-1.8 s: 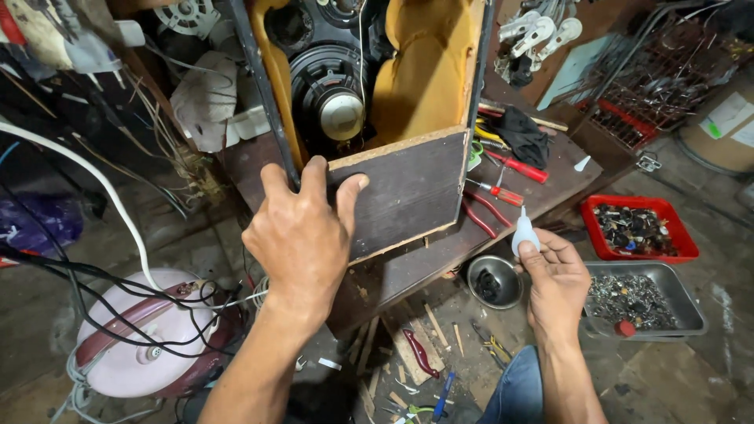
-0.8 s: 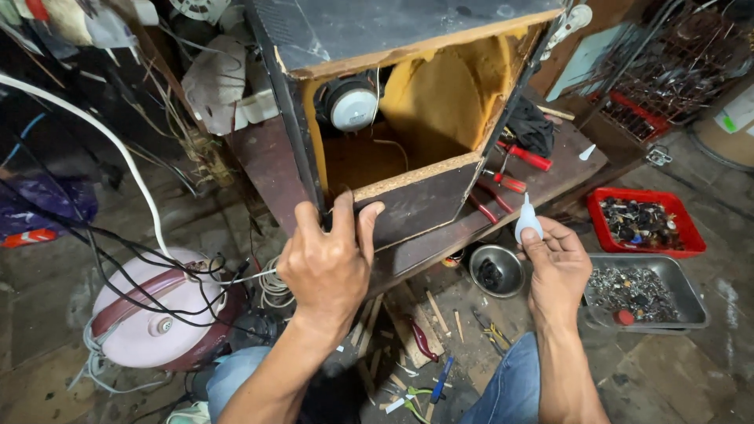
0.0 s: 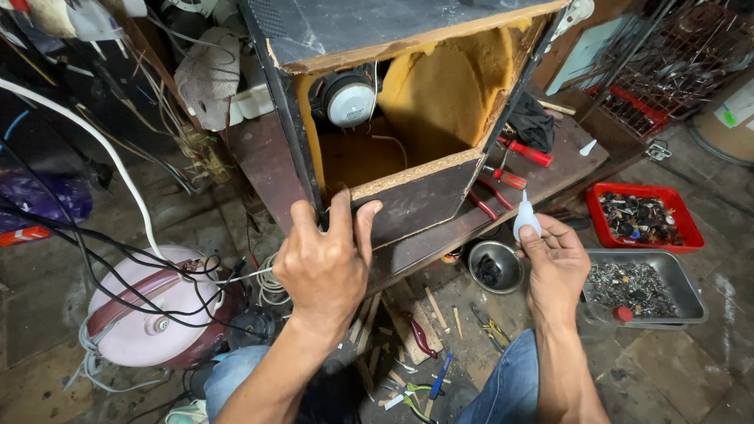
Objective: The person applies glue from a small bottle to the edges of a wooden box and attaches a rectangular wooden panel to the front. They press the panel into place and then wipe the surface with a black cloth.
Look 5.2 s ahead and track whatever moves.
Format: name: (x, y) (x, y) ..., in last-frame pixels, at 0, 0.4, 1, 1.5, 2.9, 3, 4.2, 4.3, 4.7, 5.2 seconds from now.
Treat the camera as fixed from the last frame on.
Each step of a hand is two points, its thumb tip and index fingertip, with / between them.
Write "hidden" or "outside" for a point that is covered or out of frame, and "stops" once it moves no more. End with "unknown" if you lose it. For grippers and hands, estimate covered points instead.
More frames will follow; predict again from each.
left hand: (380, 204)/(344, 197) (379, 204)/(344, 197) (376, 206)/(344, 197) (365, 228)/(345, 208) (382, 205)/(363, 185) (381, 204)/(363, 184) (318, 193)/(312, 196) (319, 198)/(313, 196) (328, 245)/(322, 240) (327, 247)/(298, 225)

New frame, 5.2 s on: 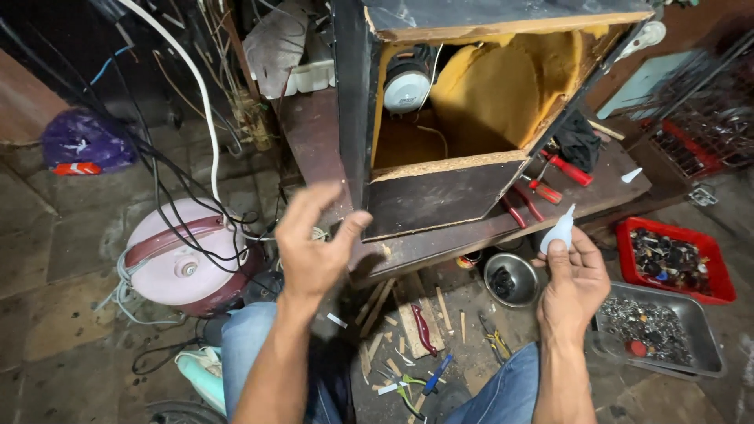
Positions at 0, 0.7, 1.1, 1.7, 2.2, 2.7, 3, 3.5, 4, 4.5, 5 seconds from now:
black wooden speaker box: (454, 106) (452, 86) (442, 59) (431, 66) (439, 69) (438, 39) (439, 31) (439, 27) stops
small white glue bottle: (558, 232) (584, 146) (584, 101) (602, 32) (599, 20) (487, 130) (450, 133) (438, 99) (440, 94) (436, 86) (434, 78)
left hand: (369, 213)/(346, 188) (328, 48)/(330, 37) (326, 11)/(350, 25) (312, 23)/(332, 39) outside outside outside outside outside outside outside
right hand: (556, 239)/(567, 231) (576, 161)/(592, 151) (581, 113)/(577, 104) (599, 34)/(588, 35) (599, 26)/(590, 24) (482, 153)/(492, 124) (452, 147)/(458, 118) (439, 109)/(441, 90) (439, 102)/(441, 85) (438, 94)/(438, 79) (434, 88)/(436, 72)

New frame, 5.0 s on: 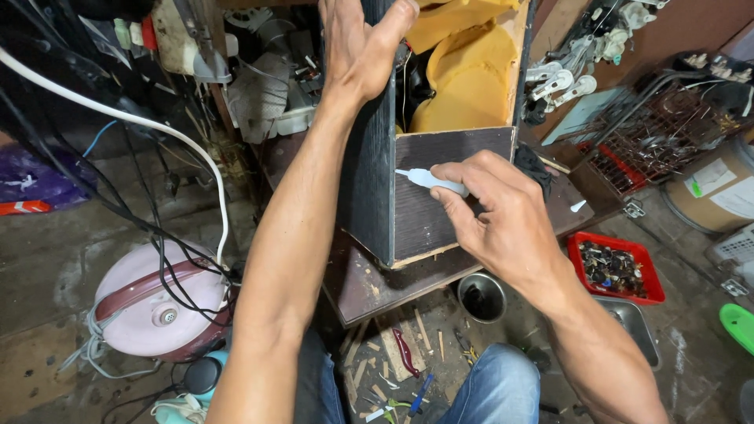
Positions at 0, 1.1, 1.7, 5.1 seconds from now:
small white glue bottle: (434, 181) (434, 179) (435, 180) (439, 235)
right hand: (435, 190)/(435, 174) (437, 188)/(438, 174) (439, 189)/(439, 173) (440, 243)/(438, 230)

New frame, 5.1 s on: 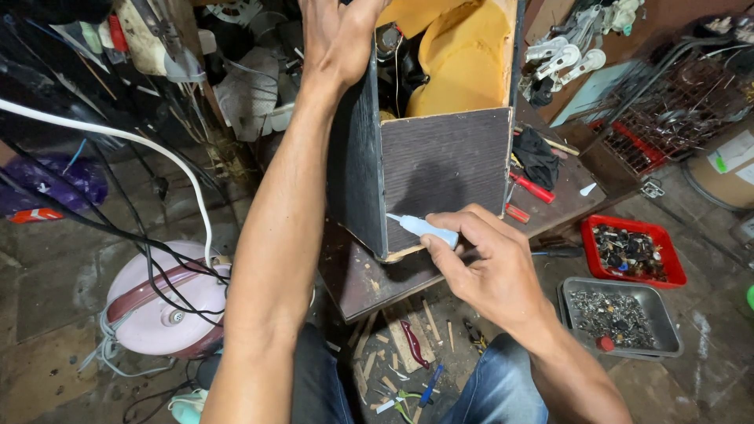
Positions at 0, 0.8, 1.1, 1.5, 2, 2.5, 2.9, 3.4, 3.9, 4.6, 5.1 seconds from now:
black wooden speaker box: hidden hidden hidden (424, 122) (414, 146) (418, 160) (438, 171) (449, 173) (422, 140) (399, 147) (399, 147)
small white glue bottle: (426, 230) (434, 230) (532, 203) (540, 211) (526, 219) (526, 237) (557, 173) hidden hidden (563, 183) (500, 277)
right hand: (428, 238)/(426, 224) (439, 240)/(436, 223) (526, 215)/(531, 202) (537, 216)/(536, 211) (525, 229)/(523, 221) (525, 248)/(524, 241) (547, 188)/(537, 188) (527, 175)/(528, 169) (500, 151)/(503, 148) (563, 192)/(551, 190) (503, 303)/(489, 282)

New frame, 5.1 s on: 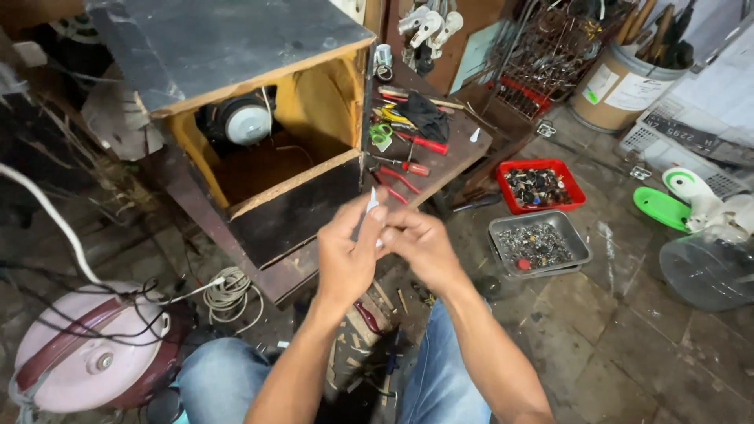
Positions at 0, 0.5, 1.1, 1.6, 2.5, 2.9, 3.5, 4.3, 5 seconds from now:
small white glue bottle: (375, 212) (351, 224) (381, 236) (384, 282) (377, 289) (358, 285) (364, 259) (401, 207) (454, 127)
black cloth: (424, 117) (415, 105) (435, 184) (396, 274) (397, 284) (405, 168) (396, 171) stops
left hand: (378, 213)/(376, 188) (350, 221)/(364, 216) (374, 228)/(391, 223) (378, 269)/(392, 290) (372, 274)/(387, 294) (348, 271)/(371, 274) (366, 254)/(376, 247) (375, 234)/(372, 211) (366, 238)/(370, 227)
right hand: (385, 234)/(375, 222) (417, 118)/(426, 95) (463, 160)/(468, 157) (384, 259)/(383, 257) (397, 231)/(390, 239) (418, 117)/(417, 135) (426, 194)/(422, 203) (403, 211)/(404, 207) (450, 133)/(457, 125)

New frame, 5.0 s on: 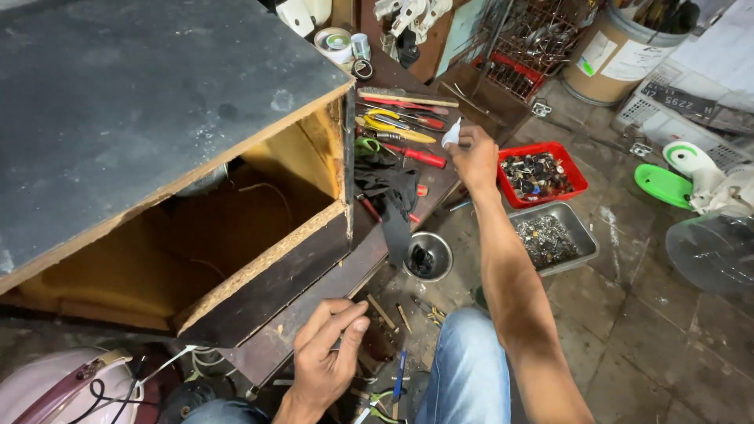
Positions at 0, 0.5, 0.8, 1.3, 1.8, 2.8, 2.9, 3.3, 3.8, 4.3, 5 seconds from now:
black cloth: (389, 196) (389, 196) (389, 196) (389, 196) (389, 196) (389, 196) (389, 196) (387, 197) (530, 148) (376, 336) (371, 335)
small white conical bottle cap: (475, 144) (476, 142) (476, 141) (464, 114) (460, 118) (469, 112) stops
left hand: (362, 323)/(365, 304) (368, 324)/(371, 307) (370, 321)/(372, 305) (370, 315)/(373, 299) (369, 308)/(369, 293) (330, 327)/(327, 313) (333, 326)/(328, 312) (335, 326)/(332, 311) (313, 367)/(319, 362) (363, 350)/(364, 327) (359, 331)/(364, 316)
right hand: (447, 144)/(454, 134) (465, 151)/(473, 137) (474, 142)/(484, 128) (463, 115)/(461, 111) (455, 125)/(457, 123) (455, 139)/(470, 115) (453, 141)/(473, 112) (397, 183)/(396, 169) (577, 137)/(554, 127) (397, 305)/(395, 301) (417, 178)/(412, 165)

